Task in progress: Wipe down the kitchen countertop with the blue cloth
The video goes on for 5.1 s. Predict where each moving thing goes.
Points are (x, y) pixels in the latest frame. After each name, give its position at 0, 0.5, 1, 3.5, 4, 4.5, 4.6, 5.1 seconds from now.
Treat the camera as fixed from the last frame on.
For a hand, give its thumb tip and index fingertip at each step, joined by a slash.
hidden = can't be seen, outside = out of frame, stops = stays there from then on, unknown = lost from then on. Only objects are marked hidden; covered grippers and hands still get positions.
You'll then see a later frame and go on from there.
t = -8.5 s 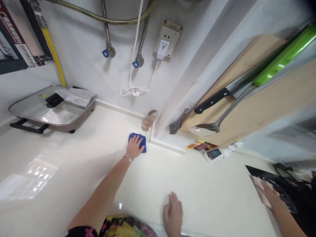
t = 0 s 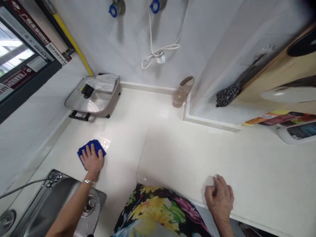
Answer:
blue cloth: (91, 153) (160, 155) (183, 144) (127, 99) (137, 97) (161, 115) (166, 121) (195, 155)
left hand: (99, 150)/(91, 145) (166, 163)/(168, 149) (189, 154)/(194, 143) (134, 99)/(130, 94) (145, 98)/(141, 92) (169, 121)/(169, 111) (174, 129)/(175, 118) (205, 171)/(210, 157)

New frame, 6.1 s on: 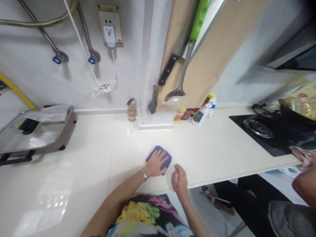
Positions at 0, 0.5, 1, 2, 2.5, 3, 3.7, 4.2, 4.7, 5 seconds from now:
blue cloth: (159, 160) (158, 158) (168, 157) (199, 139) (184, 125) (179, 135) (172, 168) (215, 173) (190, 178) (188, 175)
left hand: (166, 170)/(168, 157) (132, 155)/(133, 146) (130, 158)/(128, 149) (130, 156)/(130, 145) (129, 157)/(129, 146) (129, 157)/(128, 148) (130, 156)/(128, 149) stops
right hand: (177, 173)/(175, 166) (162, 162)/(161, 155) (163, 162)/(165, 152) (193, 138)/(199, 135) (180, 125)/(183, 121) (175, 138)/(176, 131) (169, 175)/(168, 162) (211, 175)/(215, 167) (182, 180)/(190, 174) (181, 179)/(186, 170)

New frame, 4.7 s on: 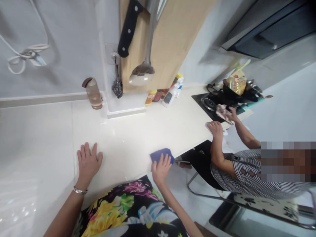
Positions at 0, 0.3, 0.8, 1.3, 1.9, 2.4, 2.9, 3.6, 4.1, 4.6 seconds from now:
blue cloth: (162, 158) (160, 157) (163, 140) (148, 125) (118, 131) (120, 138) (120, 137) (134, 139) (174, 146) (166, 134)
right hand: (156, 162)/(162, 155) (155, 162)/(159, 152) (158, 140)/(162, 133) (143, 124)/(147, 119) (111, 134)/(115, 125) (128, 133)/(127, 128) (118, 146)/(116, 140) (130, 141)/(129, 133) (171, 145)/(172, 138) (162, 130)/(166, 126)

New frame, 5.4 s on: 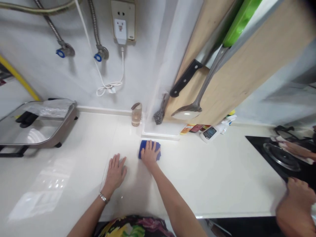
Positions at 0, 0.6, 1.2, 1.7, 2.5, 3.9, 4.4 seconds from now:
blue cloth: (150, 150) (147, 180) (197, 207) (158, 208) (163, 184) (174, 159) (177, 148)
right hand: (144, 149)/(148, 141) (139, 181)/(141, 168) (193, 207)/(195, 194) (151, 208)/(157, 192) (158, 185)/(159, 172) (175, 153)/(176, 150) (182, 148)/(180, 145)

